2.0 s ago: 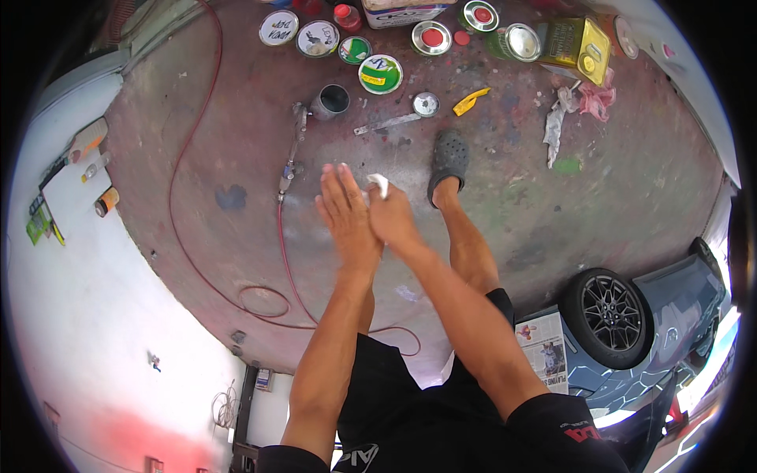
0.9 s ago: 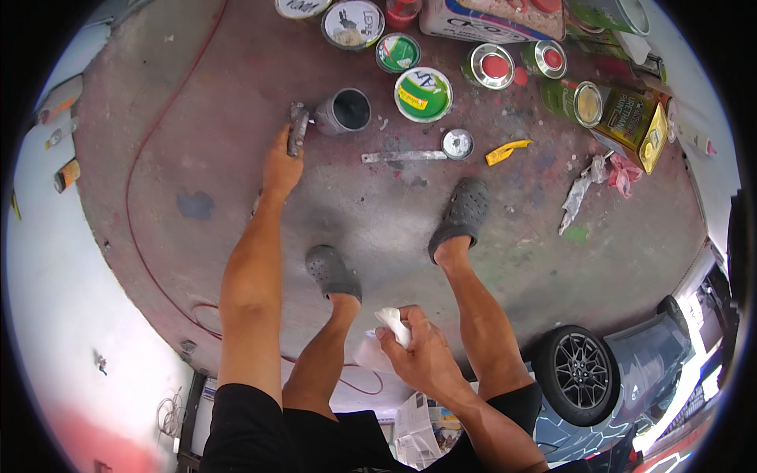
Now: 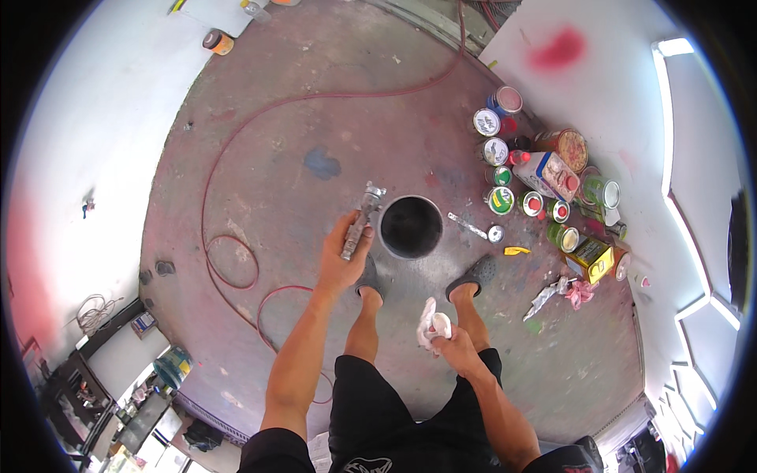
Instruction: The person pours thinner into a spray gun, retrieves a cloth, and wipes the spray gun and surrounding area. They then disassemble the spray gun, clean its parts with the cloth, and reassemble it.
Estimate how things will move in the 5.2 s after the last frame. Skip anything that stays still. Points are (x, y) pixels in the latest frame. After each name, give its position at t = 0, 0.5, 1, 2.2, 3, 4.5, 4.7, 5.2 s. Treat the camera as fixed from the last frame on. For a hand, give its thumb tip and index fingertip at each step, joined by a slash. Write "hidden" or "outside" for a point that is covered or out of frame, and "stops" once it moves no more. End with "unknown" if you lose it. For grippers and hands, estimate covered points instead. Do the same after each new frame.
metal spray gun with paint cup: (386, 225) (362, 192) (382, 167) (399, 95) (387, 81) (410, 101) (406, 104) (400, 103)
white cleaning cloth: (432, 325) (433, 319) (473, 201) (501, 151) (496, 221) (490, 231) (489, 233) (478, 223)
left hand: (369, 228)/(361, 214) (344, 209)/(332, 193) (358, 172)/(348, 151) (377, 108)/(367, 105) (373, 93)/(365, 98) (386, 112)/(374, 106) stops
right hand: (431, 339)/(430, 328) (425, 332)/(428, 325) (473, 208)/(464, 197) (510, 151)/(504, 161) (490, 234)/(493, 227) (510, 209)/(491, 232) (516, 212)/(487, 232) (491, 196)/(475, 230)

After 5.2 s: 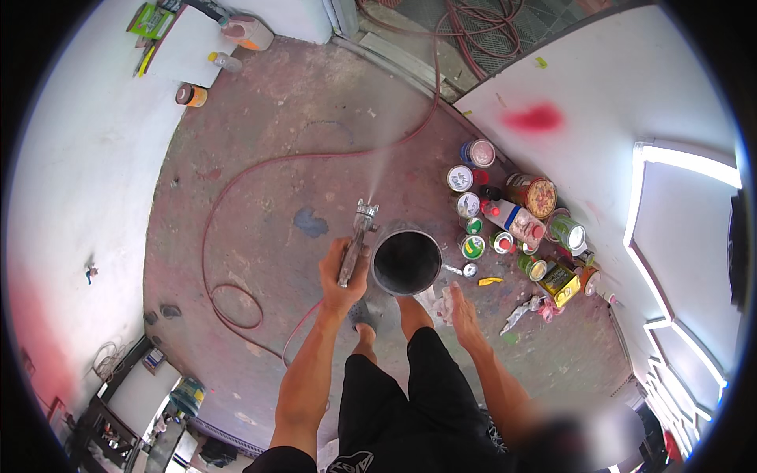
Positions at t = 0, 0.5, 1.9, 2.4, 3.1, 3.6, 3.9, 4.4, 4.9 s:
metal spray gun with paint cup: (381, 252) (383, 248) (548, 308) (565, 272) (571, 273) (538, 320) (502, 278) (407, 235) (371, 210)
white cleaning cloth: (446, 305) (433, 302) (440, 363) (503, 368) (519, 359) (555, 278) (527, 281) (478, 238) (458, 209)
left hand: (365, 249)/(356, 245) (361, 249)/(356, 242) (535, 322)/(532, 301) (567, 270)/(555, 276) (570, 274)/(563, 285) (545, 332)/(544, 326) (497, 289)/(510, 288) (408, 239)/(448, 257) (372, 222)/(415, 229)
right hand: (456, 284)/(444, 308) (437, 289)/(432, 292) (443, 370)/(438, 361) (506, 375)/(502, 370) (531, 359)/(520, 358) (559, 308)/(550, 295) (527, 274)/(519, 255) (464, 227)/(475, 207) (428, 198)/(440, 185)

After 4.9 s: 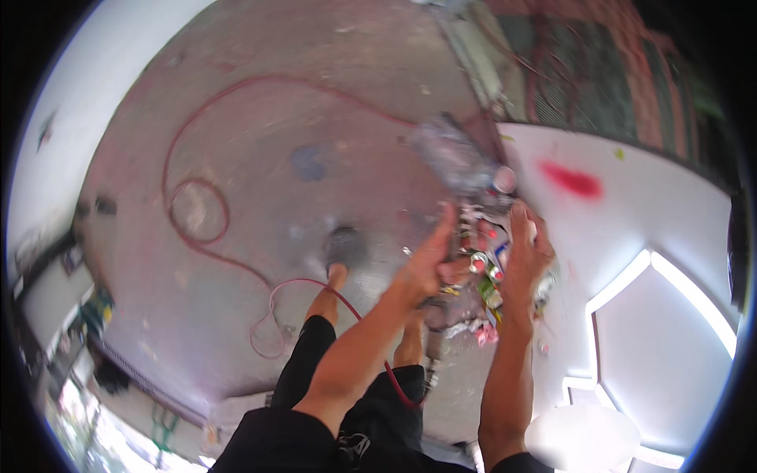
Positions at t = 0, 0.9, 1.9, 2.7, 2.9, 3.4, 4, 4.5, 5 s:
metal spray gun with paint cup: (465, 195) (392, 172) (416, 299) (405, 248) (403, 225) (423, 252) stops
white cleaning cloth: (532, 234) (506, 276) (453, 334) (441, 310) (462, 329) (465, 338) (450, 339) (481, 336) (475, 310)
yellow rectangular thinner can: (513, 321) (513, 321) (513, 321) (513, 321) (513, 321) (513, 321) (510, 319) (484, 339) (462, 305)
left hand: (444, 204)/(485, 232) (406, 198)/(403, 187) (407, 298)/(436, 290) (398, 242)/(415, 236) (399, 225)/(408, 213) (447, 273)/(460, 254) (503, 330)/(524, 316) (485, 349)/(497, 339) (473, 333)/(479, 318)
right hand: (515, 212)/(519, 203) (530, 279)/(531, 259) (429, 347)/(424, 347) (441, 328)/(435, 319) (465, 335)/(460, 324) (462, 335)/(463, 336) (454, 342)/(454, 341) (481, 336)/(485, 334) (478, 314)/(480, 306)

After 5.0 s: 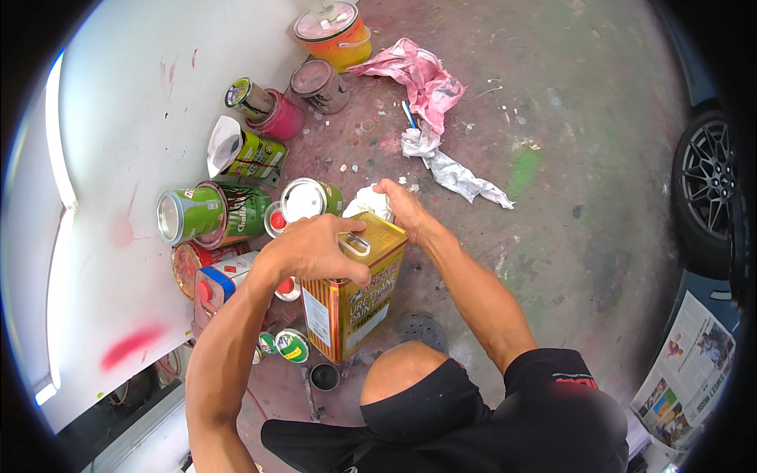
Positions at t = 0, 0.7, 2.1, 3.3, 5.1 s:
white cleaning cloth: (369, 203) (370, 188) (357, 246) (397, 307) (394, 315)
yellow rectangular thinner can: (351, 287) (363, 274) (277, 244) stops
left hand: (358, 282)/(351, 232) (360, 271)/(352, 215) (386, 309)/(372, 277) (327, 342)/(402, 328) (329, 405)/(309, 391)
right hand: (376, 186)/(356, 200) (374, 177)/(359, 193) (352, 231)/(348, 235) (397, 295)/(384, 302) (390, 303)/(385, 310)

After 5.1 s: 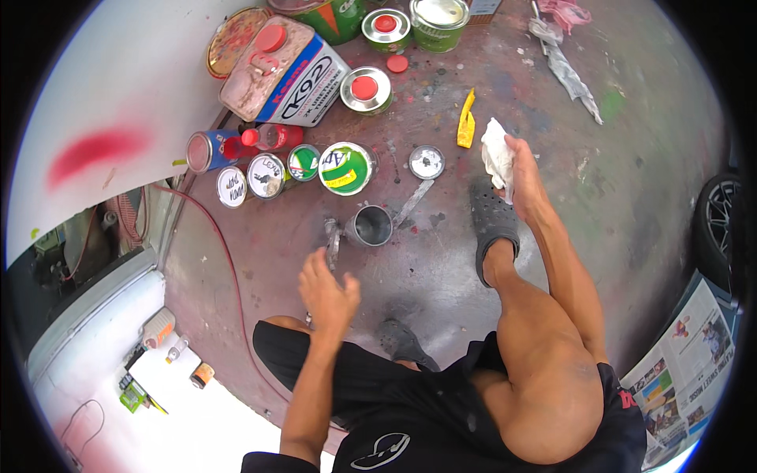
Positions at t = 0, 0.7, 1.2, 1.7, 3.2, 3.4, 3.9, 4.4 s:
metal spray gun with paint cup: (352, 232) (366, 244) (384, 236) (401, 258) (426, 269) (422, 273) (423, 269) (428, 277)
white cleaning cloth: (497, 156) (409, 203) (431, 203) (452, 181) (413, 218) (417, 225) (416, 218) (421, 223)
left hand: (360, 270)/(339, 243) (356, 261)/(342, 227) (367, 261)/(356, 222) (372, 269)/(369, 229) (391, 275)/(401, 237) stops
right hand: (502, 138)/(484, 150) (403, 258)/(392, 246) (426, 261)/(420, 237) (445, 184)/(445, 179) (424, 234)/(411, 213) (429, 238)/(416, 221) (431, 238)/(418, 225) (424, 236)/(414, 223)

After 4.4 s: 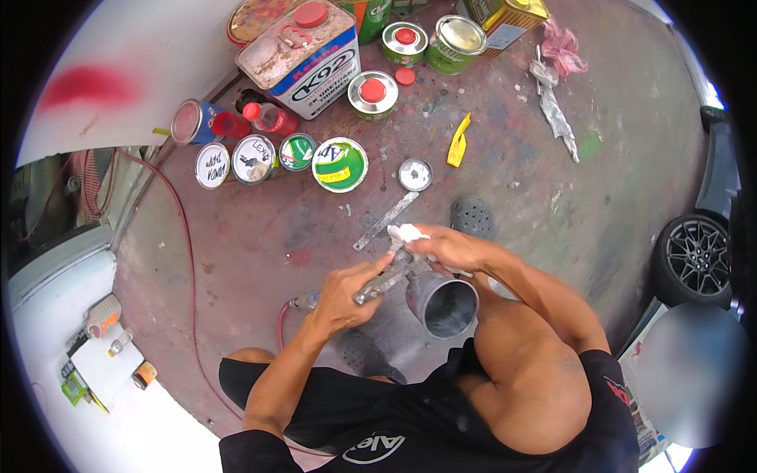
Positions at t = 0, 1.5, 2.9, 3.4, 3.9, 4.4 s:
metal spray gun with paint cup: (410, 290) (166, 273) (326, 237) (370, 248) (408, 297) (377, 312)
white cleaning cloth: (407, 235) (403, 203) (464, 209) (441, 256) (379, 243) hidden
left hand: (369, 290)/(387, 252) (175, 295)/(169, 294) (316, 250)/(305, 240) (348, 269)/(341, 244) (383, 293)/(379, 269) (371, 302)/(365, 273)
right hand: (411, 248)/(398, 236) (424, 174)/(396, 179) (473, 182)/(457, 191) (429, 245)/(427, 239) (376, 232)/(380, 246) (357, 242)/(394, 278)

